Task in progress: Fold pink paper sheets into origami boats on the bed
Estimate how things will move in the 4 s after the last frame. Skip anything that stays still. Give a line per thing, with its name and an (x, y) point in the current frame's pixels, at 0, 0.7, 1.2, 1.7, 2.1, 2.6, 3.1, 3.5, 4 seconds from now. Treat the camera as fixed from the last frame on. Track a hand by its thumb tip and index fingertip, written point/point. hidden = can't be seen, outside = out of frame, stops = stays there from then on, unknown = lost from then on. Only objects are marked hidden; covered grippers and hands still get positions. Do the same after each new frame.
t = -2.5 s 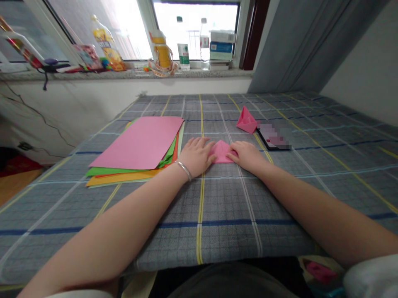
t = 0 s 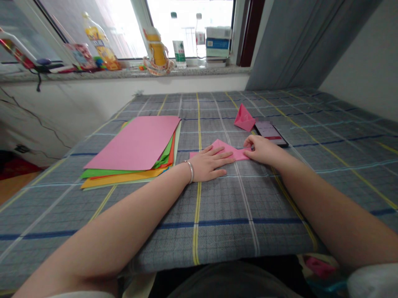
left hand: (225, 173)/(234, 160) (225, 157)/(226, 146) (224, 160)/(223, 144) (211, 160)/(215, 143) (200, 163)/(207, 146) (192, 163)/(204, 148) (188, 164)/(203, 150) (197, 149)/(205, 143) (220, 163)/(221, 160)
right hand: (245, 151)/(244, 148) (227, 159)/(229, 142) (234, 159)/(235, 137) (244, 159)/(239, 133) (250, 159)/(240, 132) (253, 158)/(240, 134) (253, 156)/(238, 136) (232, 160)/(224, 151) (227, 161)/(227, 161)

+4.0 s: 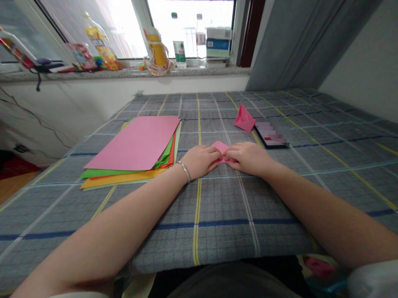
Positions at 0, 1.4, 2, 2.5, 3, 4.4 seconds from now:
partly folded pink paper sheet: (221, 151) (223, 143) (225, 145) (225, 146) (225, 140) (222, 146)
left hand: (220, 163)/(221, 160) (208, 143)/(204, 146) (217, 152)/(221, 144) (221, 152)/(221, 149) (209, 143)/(210, 141) (193, 149)/(194, 152)
right hand: (227, 161)/(227, 161) (242, 144)/(241, 145) (237, 146)/(236, 147) (231, 148)/(230, 149) (246, 141)/(244, 139) (241, 150)/(234, 148)

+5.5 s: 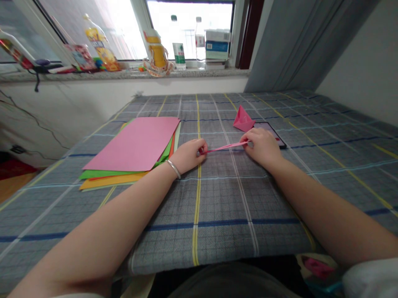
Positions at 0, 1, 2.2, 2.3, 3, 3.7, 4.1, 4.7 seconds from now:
partly folded pink paper sheet: (226, 147) (235, 153) (226, 155) (225, 155) (228, 149) stops
left hand: (203, 155)/(205, 154) (219, 167)/(216, 162) (209, 161)/(204, 164) (206, 163)/(203, 164) (204, 167)/(202, 168) (206, 159)/(202, 164) (212, 164)/(204, 162) (212, 164)/(212, 153)
right hand: (245, 143)/(242, 143) (247, 144)/(244, 143) (229, 165)/(222, 156) (227, 167)/(221, 159) (215, 163)/(218, 164) (219, 161)/(223, 164) (218, 162)/(222, 164) (221, 164)/(214, 167)

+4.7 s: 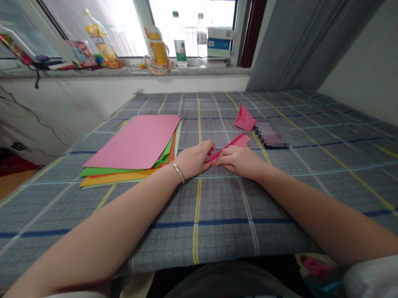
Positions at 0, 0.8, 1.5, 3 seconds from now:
left hand: (212, 163)/(213, 152) (210, 167)/(214, 166) (206, 169)/(209, 168) (203, 163)/(218, 147)
right hand: (222, 163)/(215, 166) (226, 163)/(217, 166) (233, 164)/(229, 168) (233, 160)/(234, 161)

